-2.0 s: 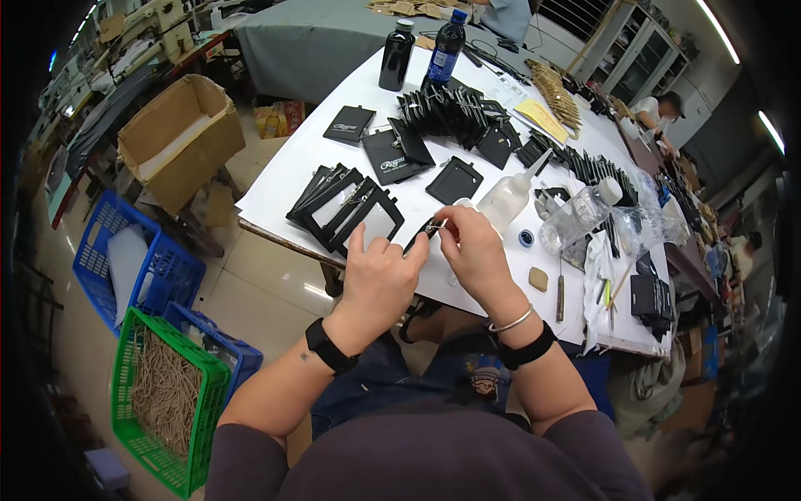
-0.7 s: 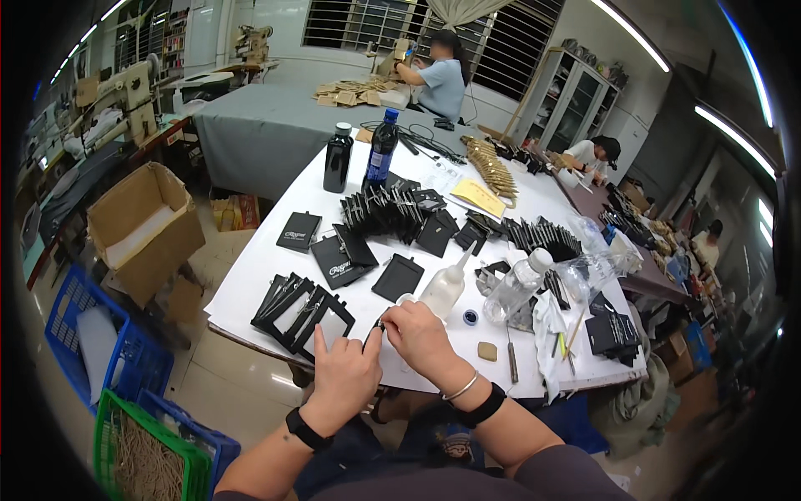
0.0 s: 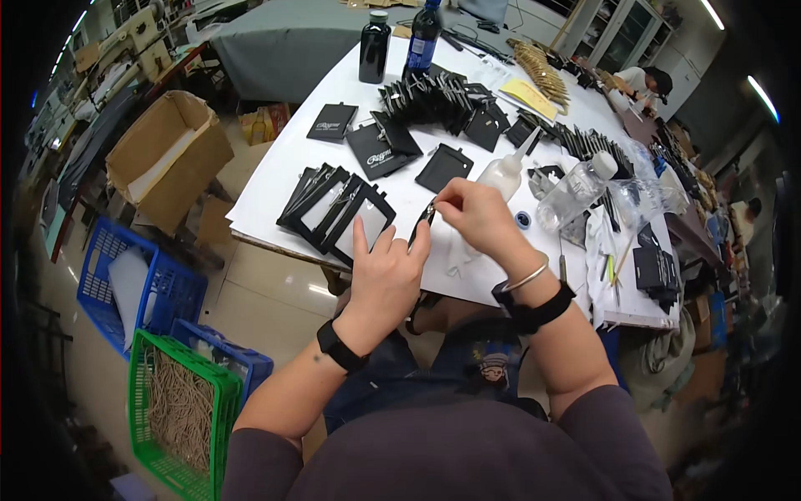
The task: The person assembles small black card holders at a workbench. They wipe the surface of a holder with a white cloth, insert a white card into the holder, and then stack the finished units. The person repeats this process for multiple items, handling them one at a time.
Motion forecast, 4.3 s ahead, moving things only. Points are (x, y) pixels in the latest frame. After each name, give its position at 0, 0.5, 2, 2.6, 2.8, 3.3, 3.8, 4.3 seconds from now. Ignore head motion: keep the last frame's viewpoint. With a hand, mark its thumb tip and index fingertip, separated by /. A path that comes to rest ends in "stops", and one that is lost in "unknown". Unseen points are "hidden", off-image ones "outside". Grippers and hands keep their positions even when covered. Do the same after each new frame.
black card holder with clear window: (423, 223) (425, 225) (425, 226) (419, 232) (409, 248) (400, 262) stops
left hand: (411, 257)/(422, 226) (410, 259)/(426, 225) (415, 260)/(429, 224) (408, 249)/(417, 219) (396, 255)/(394, 232) (346, 256)/(339, 237) (375, 263)/(384, 231) (373, 259)/(381, 217)
right hand: (440, 207)/(442, 204) (443, 207)/(446, 205) (448, 204)/(455, 201) (432, 200)/(429, 199) (407, 199)/(404, 199) (363, 196)/(373, 177) (385, 219)/(385, 211) (392, 206)/(395, 200)

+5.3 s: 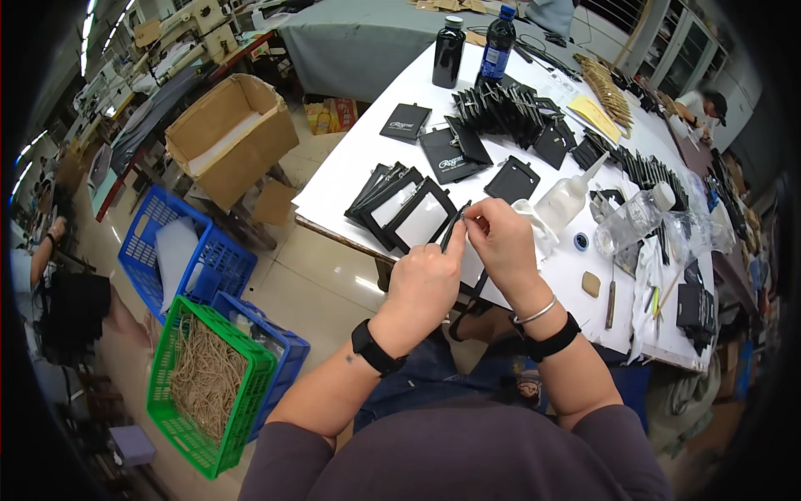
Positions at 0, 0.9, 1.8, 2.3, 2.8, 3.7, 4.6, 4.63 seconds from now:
black card holder with clear window: (453, 228) (452, 227) (470, 266) stops
black card holder with clear window: (421, 218) (421, 218) (414, 222) (436, 236) (442, 236) (433, 233) (419, 246) (416, 249)
left hand: (444, 263)/(457, 222) (437, 266)/(455, 222) (403, 240)/(387, 217) (414, 257)/(409, 226) (429, 259)/(432, 234) (430, 258)/(440, 224) (441, 258)/(447, 229) (440, 259)/(446, 229)
right hand: (469, 220)/(473, 217) (472, 206)/(477, 201) (464, 194)/(462, 178) (424, 218)/(428, 194) (447, 233)/(440, 219) (462, 227)/(451, 211) (453, 214)/(454, 210) (454, 214)/(456, 211)

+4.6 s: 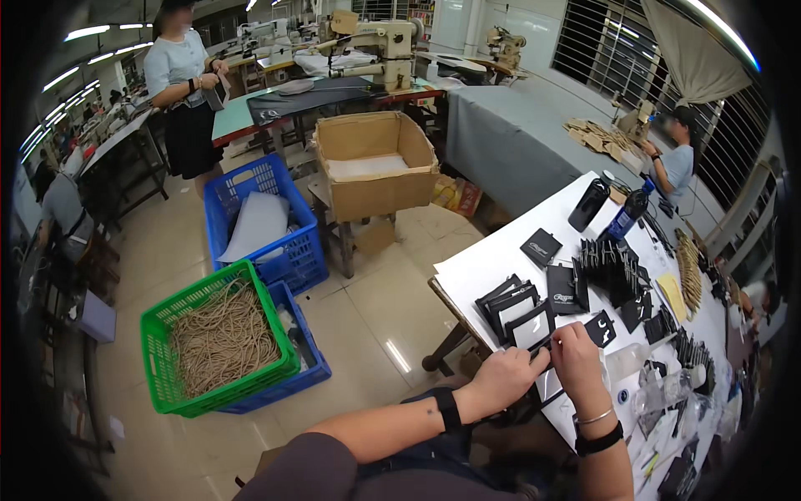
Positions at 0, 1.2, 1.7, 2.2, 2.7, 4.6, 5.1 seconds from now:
black card holder with clear window: (541, 354) (551, 349) (548, 344) (548, 341) (544, 339) (573, 367) (562, 380)
left hand: (529, 367)/(546, 347) (523, 366)/(547, 345) (522, 367)/(548, 345) (519, 366)/(546, 342) (520, 358)/(550, 338) (551, 383)/(561, 343) (513, 330)/(510, 308)
right hand: (555, 339)/(559, 337) (563, 335)/(568, 334) (562, 333)/(565, 333) (562, 326)/(565, 328) (560, 323)/(563, 325) (592, 329)/(595, 327) (540, 333)/(541, 325)

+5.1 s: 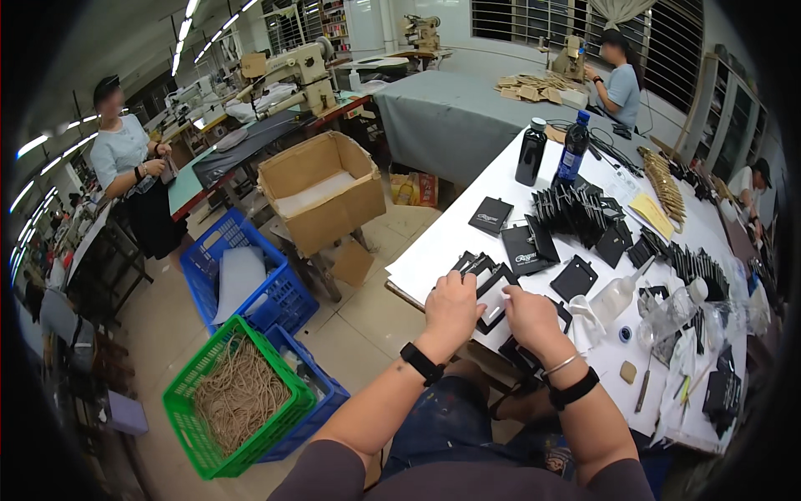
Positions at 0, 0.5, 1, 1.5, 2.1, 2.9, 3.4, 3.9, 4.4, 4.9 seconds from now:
black card holder with clear window: (493, 298) (505, 304) (516, 305) (518, 311) (522, 313) (526, 310) (525, 306) (521, 307) (527, 301) (547, 334)
left hand: (483, 306)/(471, 286) (493, 315)/(492, 300) (505, 325)/(519, 301) (509, 329)/(523, 307) (506, 330)/(527, 300) (506, 329)/(526, 304) (504, 326)/(523, 302) (506, 326)/(523, 300) (508, 317)/(526, 295) (538, 333)/(537, 308)
right hand: (511, 301)/(511, 292) (514, 289)/(525, 271) (526, 290)/(526, 286) (527, 297)/(527, 294) (532, 295)/(533, 295) (539, 301)/(544, 299) (536, 300)/(541, 298) (536, 293)/(542, 290) (539, 287)/(544, 283) (549, 358)/(562, 336)

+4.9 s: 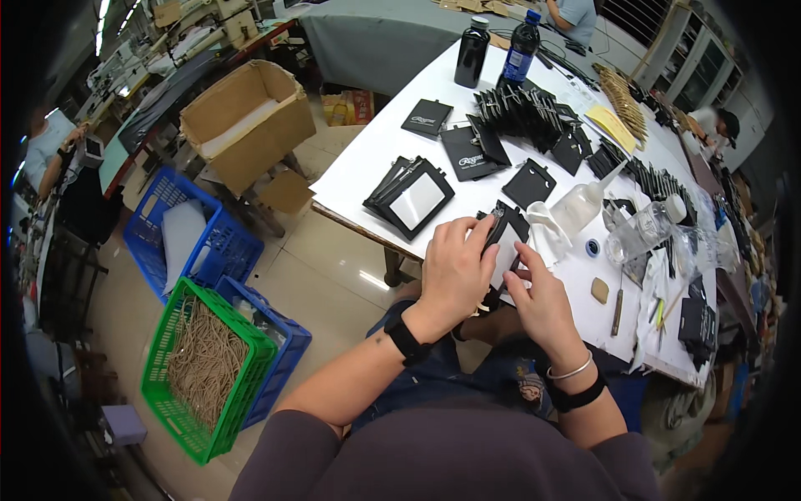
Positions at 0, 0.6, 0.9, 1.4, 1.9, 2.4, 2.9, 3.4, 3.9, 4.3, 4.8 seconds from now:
black card holder with clear window: (502, 248) (482, 224) stops
black card holder with clear window: (416, 199) (416, 199) (419, 201) (424, 206) (451, 251) (471, 264) (490, 278) (495, 271) (517, 261) stops
left hand: (491, 248)/(486, 217) (418, 203)/(400, 172) (403, 223)/(392, 191) (388, 218)/(385, 200) (422, 260)/(418, 244) (441, 272)/(434, 259) (461, 290)/(454, 271) (478, 293)/(484, 266) (505, 288)/(510, 272) (504, 283)/(511, 255) (502, 283)/(511, 251)
right hand: (507, 276)/(520, 250) (485, 265)/(499, 235) (485, 275)/(500, 237) (463, 240)/(501, 175) (498, 206)/(492, 201) (530, 227)/(524, 226) (532, 228)/(524, 230) (501, 265)/(504, 252) (529, 254)/(532, 246) (533, 251)/(536, 247) (532, 255)/(528, 237)

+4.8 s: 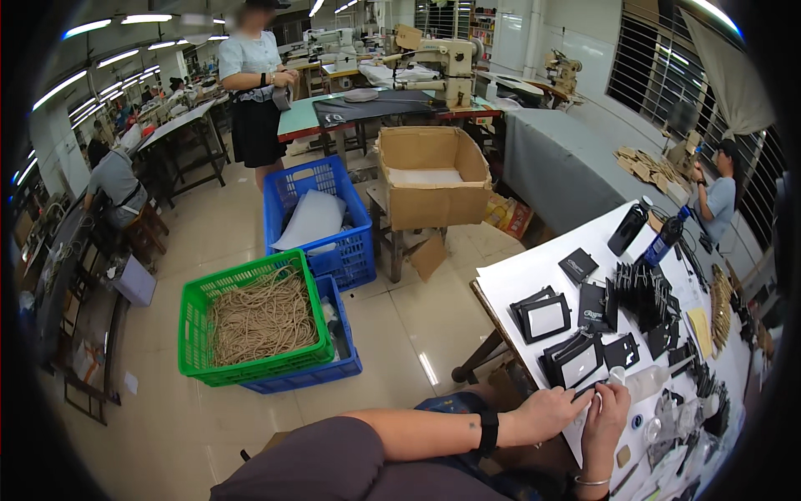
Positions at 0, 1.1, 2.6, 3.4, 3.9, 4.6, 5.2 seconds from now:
black card holder with clear window: (587, 393) (597, 387) (609, 370) (586, 381) (586, 381) (586, 381) hidden
black card holder with clear window: (546, 318) (546, 318) (546, 318) (551, 319) (559, 322) (563, 330) (589, 369)
left hand: (565, 411)/(586, 390) (560, 410)/(587, 389) (574, 395)/(597, 374) (536, 330)/(533, 318) (543, 337)/(562, 319) (541, 343)/(564, 324) (585, 355)/(598, 336)
right hand: (597, 400)/(603, 385) (597, 393)/(602, 390) (615, 357)/(622, 357) (588, 348)/(591, 345) (577, 318)/(572, 309) (583, 315)/(585, 315) (604, 379)/(620, 360)

